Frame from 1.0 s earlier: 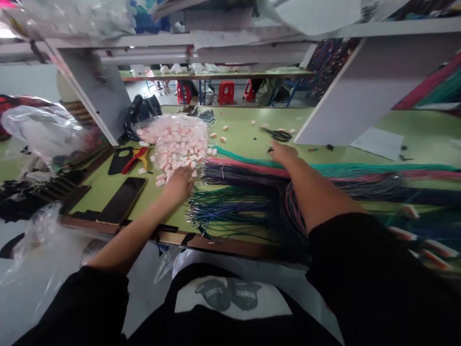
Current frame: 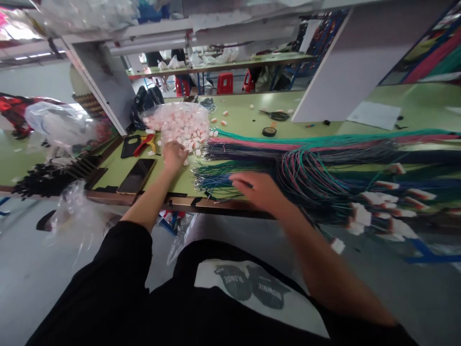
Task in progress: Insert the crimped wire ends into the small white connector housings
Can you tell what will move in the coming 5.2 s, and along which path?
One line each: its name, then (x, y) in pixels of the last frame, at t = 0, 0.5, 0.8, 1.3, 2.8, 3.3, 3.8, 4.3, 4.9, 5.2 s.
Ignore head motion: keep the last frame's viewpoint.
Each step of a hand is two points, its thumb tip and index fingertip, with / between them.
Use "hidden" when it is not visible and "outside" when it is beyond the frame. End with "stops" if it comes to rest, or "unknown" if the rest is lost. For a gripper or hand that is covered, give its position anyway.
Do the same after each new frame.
white connector housing: hidden (167, 170) (163, 168) (161, 176) hidden hidden hidden (198, 240) (205, 216) (205, 216)
left hand: (185, 150)/(184, 152) (167, 172)/(165, 176) (162, 166)/(161, 164) (160, 172)/(161, 171) unknown
right hand: (234, 179)/(226, 179) (231, 197)/(229, 202) (232, 194)/(229, 200) (250, 191)/(243, 188) unknown

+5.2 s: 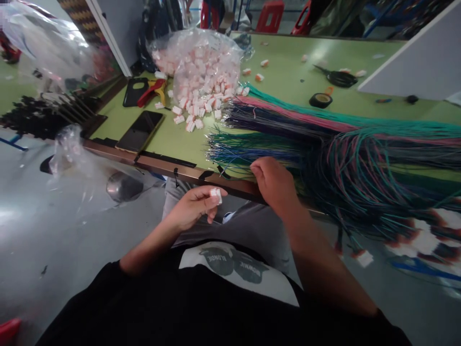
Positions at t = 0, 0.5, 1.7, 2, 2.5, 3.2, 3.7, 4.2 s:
white connector housing: (216, 196) (217, 198) (212, 195) (212, 192) (212, 192) (217, 197) (223, 209) (221, 193)
dark green crimped wire: (251, 170) (280, 181) (225, 190) (225, 192) (229, 193) (225, 200) (238, 211) hidden
left hand: (224, 197)/(226, 196) (223, 201)/(225, 199) (214, 201)/(217, 190) (217, 198)/(218, 182) (217, 194)/(218, 183) (224, 197)/(223, 191) (230, 209)/(224, 216) (228, 194)/(229, 185)
right hand: (253, 167)/(247, 169) (286, 182)/(283, 189) (226, 190)/(219, 191) (227, 191)/(222, 197) (232, 191)/(229, 200) (230, 199)/(228, 209) (259, 179)/(252, 182) (262, 169)/(257, 170)

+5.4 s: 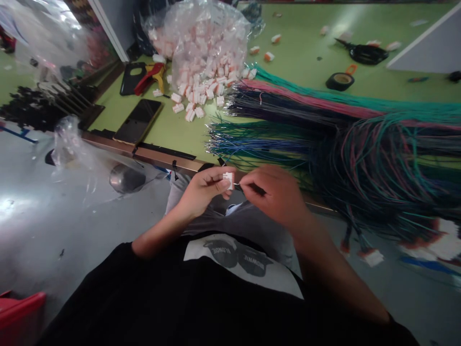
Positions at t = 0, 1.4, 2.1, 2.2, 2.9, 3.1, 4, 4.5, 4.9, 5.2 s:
white connector housing: (228, 181) (229, 182) (231, 180) (232, 181) (229, 173) (229, 171) stops
blue crimped wire: hidden hidden hidden (273, 133) (258, 142) (305, 129) (239, 156) (250, 167) (245, 170) (241, 171)
left hand: (237, 180)/(237, 176) (240, 179)/(237, 182) (240, 183)/(241, 175) (239, 183)/(242, 175) (236, 174)/(237, 166) (235, 171)/(236, 162) (236, 166)/(237, 160) (234, 170)/(236, 159) stops
right hand: (244, 181)/(243, 191) (240, 182)/(238, 189) (288, 133)/(280, 141) (280, 133)/(275, 138) (268, 136)/(264, 140) (300, 131)/(296, 138) (243, 155)/(234, 157) (255, 168)/(249, 173) (250, 167)/(247, 175) (247, 170)/(244, 179)

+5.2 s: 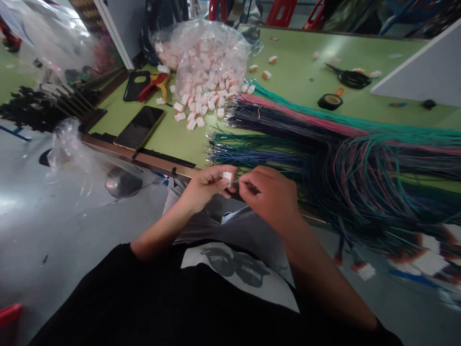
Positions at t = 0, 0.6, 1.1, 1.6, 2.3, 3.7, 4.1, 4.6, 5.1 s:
white connector housing: (228, 179) (229, 181) (229, 183) (230, 184) (238, 166) (240, 168) (251, 150) (247, 130) (247, 132)
green crimped wire: hidden hidden hidden (274, 142) (253, 164) (246, 171) hidden hidden hidden
black crimped wire: hidden hidden hidden hidden hidden hidden (297, 121) (321, 112) (278, 124)
left hand: (233, 181)/(236, 171) (235, 182)/(236, 173) (235, 185)/(237, 176) (235, 185)/(238, 177) (243, 167)/(242, 157) (246, 168)/(245, 165) (256, 157)/(259, 149) (249, 134)/(253, 129) (251, 137)/(252, 129)
right hand: (245, 180)/(242, 189) (240, 184)/(238, 192) (264, 160)/(259, 168) (278, 144)/(269, 146) (256, 162)/(252, 166) (250, 171)/(244, 179) (303, 123)/(296, 128) (312, 112)/(306, 113) (285, 122)/(276, 126)

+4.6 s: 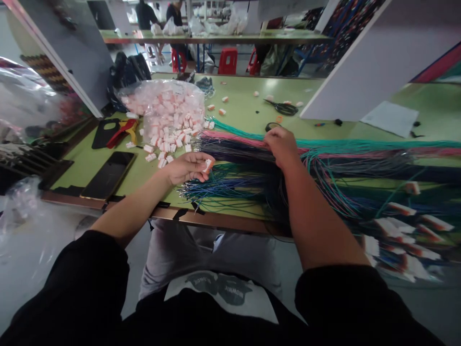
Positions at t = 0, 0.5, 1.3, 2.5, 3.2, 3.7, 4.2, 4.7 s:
black crimped wire: (264, 140) (230, 159) (223, 166) (220, 167) (228, 164) hidden hidden hidden
gray crimped wire: hidden hidden hidden hidden (255, 139) (257, 139) (225, 163) (227, 164)
left hand: (209, 169)/(213, 163) (211, 171)/(212, 163) (213, 169)/(214, 162) (219, 172)/(217, 164) (216, 171)/(216, 163) (214, 167)/(215, 160) (215, 172)/(217, 162) (216, 171)/(217, 162)
right hand: (258, 141)/(254, 141) (234, 158)/(229, 160) (225, 165)/(226, 172) (220, 171)/(217, 175) (255, 138)/(254, 140) (257, 138)/(260, 145) (226, 164)/(222, 167) (230, 166)/(230, 171)

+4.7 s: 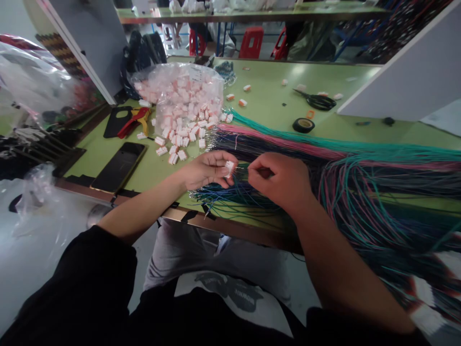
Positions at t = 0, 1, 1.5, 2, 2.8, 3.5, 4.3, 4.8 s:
pink crimped wire: hidden hidden (282, 133) (298, 129) (245, 163) (244, 165) (262, 171) (262, 167)
left hand: (233, 174)/(234, 163) (239, 178)/(236, 168) (238, 182)/(240, 172) (236, 177)/(238, 167) (234, 174)/(235, 162) (234, 172)/(237, 162) (237, 177)/(239, 168) (235, 172)/(237, 164)
right hand: (250, 170)/(250, 175) (241, 174)/(240, 181) (278, 134)/(273, 135) (295, 119)/(289, 117) (249, 163)/(244, 166) (247, 166)/(244, 173) (299, 132)/(302, 132) unknown

